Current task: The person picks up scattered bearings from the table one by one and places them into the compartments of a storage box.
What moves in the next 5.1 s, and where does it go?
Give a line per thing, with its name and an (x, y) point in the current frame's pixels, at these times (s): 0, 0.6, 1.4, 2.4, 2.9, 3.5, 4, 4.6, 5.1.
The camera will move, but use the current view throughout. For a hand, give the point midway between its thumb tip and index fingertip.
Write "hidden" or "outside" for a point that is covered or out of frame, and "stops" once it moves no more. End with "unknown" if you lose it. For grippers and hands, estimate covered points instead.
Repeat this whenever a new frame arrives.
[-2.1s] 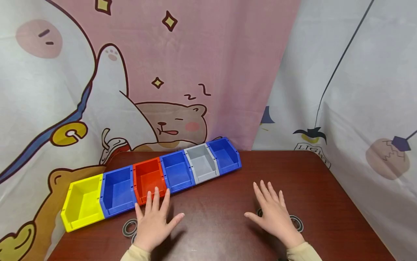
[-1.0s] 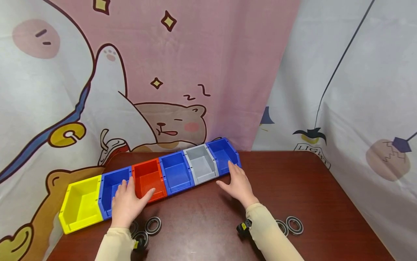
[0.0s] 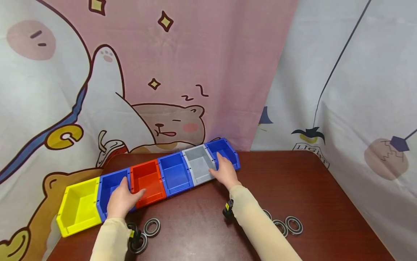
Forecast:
multicolored six-compartment storage box: (161, 178) (161, 178) (169, 178) (214, 175) (222, 179) stops
left hand: (136, 185) (133, 188) (137, 186) (184, 175) (194, 178) stops
right hand: (215, 161) (215, 161) (226, 162) (280, 171) (286, 177) (284, 179) (283, 180) (281, 179) (285, 189)

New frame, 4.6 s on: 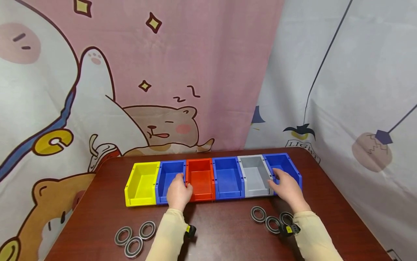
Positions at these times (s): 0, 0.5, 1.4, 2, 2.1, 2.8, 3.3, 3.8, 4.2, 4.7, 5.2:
steel ball bearing: (287, 220) (287, 220) (287, 220) (287, 220) (287, 220) (291, 191) (284, 172) (279, 171) (277, 174) stops
right hand: (274, 176) (277, 185) (285, 219) (285, 223) (285, 222) (289, 193) (282, 173) (279, 173) (278, 175) stops

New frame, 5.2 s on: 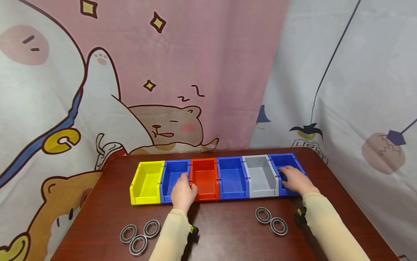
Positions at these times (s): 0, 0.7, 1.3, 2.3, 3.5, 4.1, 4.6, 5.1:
steel ball bearing: (279, 226) (279, 226) (279, 226) (279, 226) (281, 225) (278, 209) (270, 196) (264, 182)
right hand: (283, 177) (288, 181) (285, 192) (276, 221) (278, 227) (276, 210) (268, 196) (264, 183)

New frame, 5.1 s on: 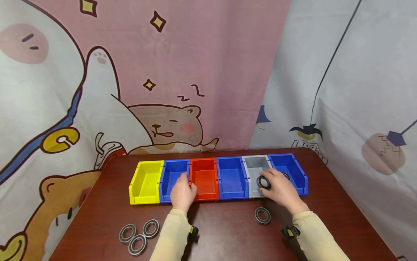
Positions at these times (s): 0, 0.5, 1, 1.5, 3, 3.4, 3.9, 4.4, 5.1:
steel ball bearing: (264, 183) (259, 176) stops
right hand: (263, 183) (259, 176) (257, 176) (256, 179) (256, 177) (261, 176) (264, 186) (262, 204) (260, 218)

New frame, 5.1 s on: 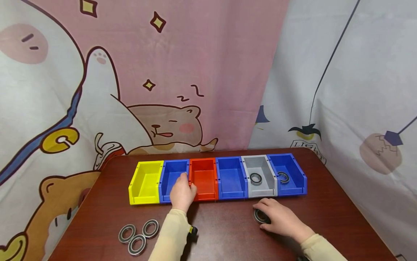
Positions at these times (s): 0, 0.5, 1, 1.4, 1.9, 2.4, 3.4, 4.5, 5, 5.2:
steel ball bearing: (262, 215) (261, 216) (258, 215) (251, 205) (238, 188) (232, 178) (227, 179) stops
right hand: (260, 217) (260, 218) (257, 217) (248, 207) (236, 189) (231, 180) (229, 182) (229, 182) (229, 181) (230, 179)

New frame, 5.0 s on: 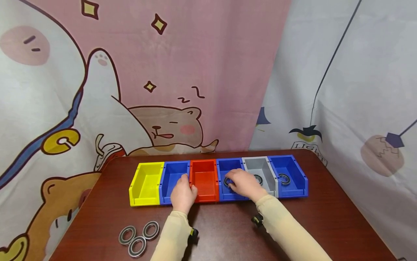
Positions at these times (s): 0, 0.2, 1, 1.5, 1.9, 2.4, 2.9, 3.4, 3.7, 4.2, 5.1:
steel ball bearing: (150, 231) (150, 231) (150, 231) (150, 231) (150, 231) (150, 231) (150, 231) (150, 231) (150, 231) (155, 229) (171, 218)
left hand: (191, 183) (191, 183) (191, 182) (191, 183) (191, 183) (191, 182) (188, 188) (172, 213) (165, 227) (159, 231) (176, 220)
right hand: (229, 182) (230, 180) (268, 171) (298, 171) (302, 175) (304, 174) stops

